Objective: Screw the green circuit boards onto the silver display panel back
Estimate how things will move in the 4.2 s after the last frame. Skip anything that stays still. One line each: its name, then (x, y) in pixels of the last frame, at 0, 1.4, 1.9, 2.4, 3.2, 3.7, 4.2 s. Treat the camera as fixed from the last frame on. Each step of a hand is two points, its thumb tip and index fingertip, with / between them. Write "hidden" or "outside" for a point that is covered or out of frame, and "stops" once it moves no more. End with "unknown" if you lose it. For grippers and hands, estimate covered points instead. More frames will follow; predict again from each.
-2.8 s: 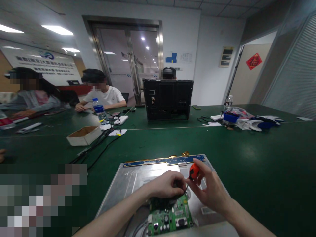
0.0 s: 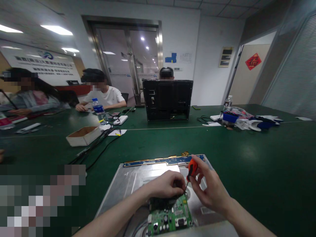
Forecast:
right hand: (193, 177)/(192, 157) (193, 177)/(191, 159) (190, 177)/(191, 158) (190, 177)/(191, 159) (190, 177)/(190, 161) (192, 178)/(191, 163) (184, 164)/(191, 166)

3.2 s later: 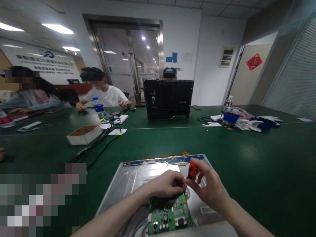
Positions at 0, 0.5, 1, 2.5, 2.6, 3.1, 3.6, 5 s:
right hand: (189, 177)/(190, 161) (192, 178)/(191, 162) (184, 163)/(191, 166) (182, 170)/(186, 169) (187, 168)/(187, 167) (183, 171)/(189, 176) (183, 181)/(185, 172) (182, 166)/(189, 168)

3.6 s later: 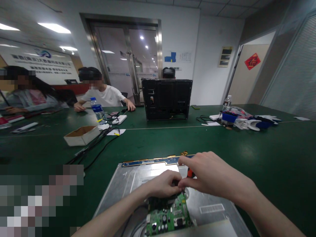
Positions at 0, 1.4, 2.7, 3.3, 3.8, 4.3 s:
right hand: (182, 181)/(184, 172) (180, 166)/(187, 168) (184, 169)/(185, 165) (180, 169)/(188, 166) (181, 172)/(187, 165) (182, 173)/(188, 167)

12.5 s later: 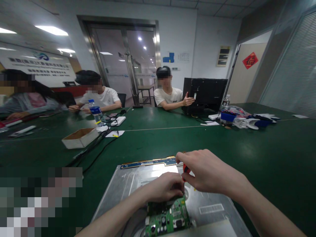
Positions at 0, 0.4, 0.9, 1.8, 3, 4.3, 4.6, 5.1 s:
orange and black screwdriver: (186, 172) (186, 172) (186, 171) (186, 172) (186, 174) (186, 172) (188, 170) (195, 165)
left hand: (179, 197)/(182, 196) (179, 197)/(182, 196) (179, 196)/(181, 195) (180, 196)/(182, 194) (179, 196)/(182, 195) (178, 196)/(182, 195) (179, 197)/(182, 196) (169, 167)/(169, 168)
right hand: (187, 174)/(184, 170) (186, 172)/(183, 168) (185, 170)/(184, 166) (186, 175)/(184, 169) (187, 177)/(182, 170) (188, 174)/(183, 169) (189, 171)/(183, 165) (195, 164)/(193, 158)

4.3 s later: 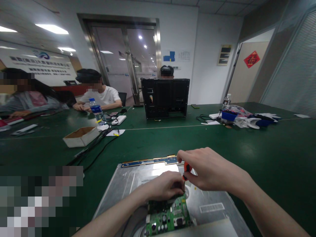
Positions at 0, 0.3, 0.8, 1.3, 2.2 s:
orange and black screwdriver: (187, 171) (189, 169) (196, 164) (205, 155) (208, 170)
left hand: (179, 195)/(182, 194) (179, 195)/(183, 194) (169, 165)/(169, 167) (148, 183)/(149, 183) (177, 224)/(184, 230)
right hand: (189, 172)/(184, 168) (190, 170)/(184, 164) (195, 163)/(193, 157) (202, 155)/(208, 156) (209, 166)/(213, 168)

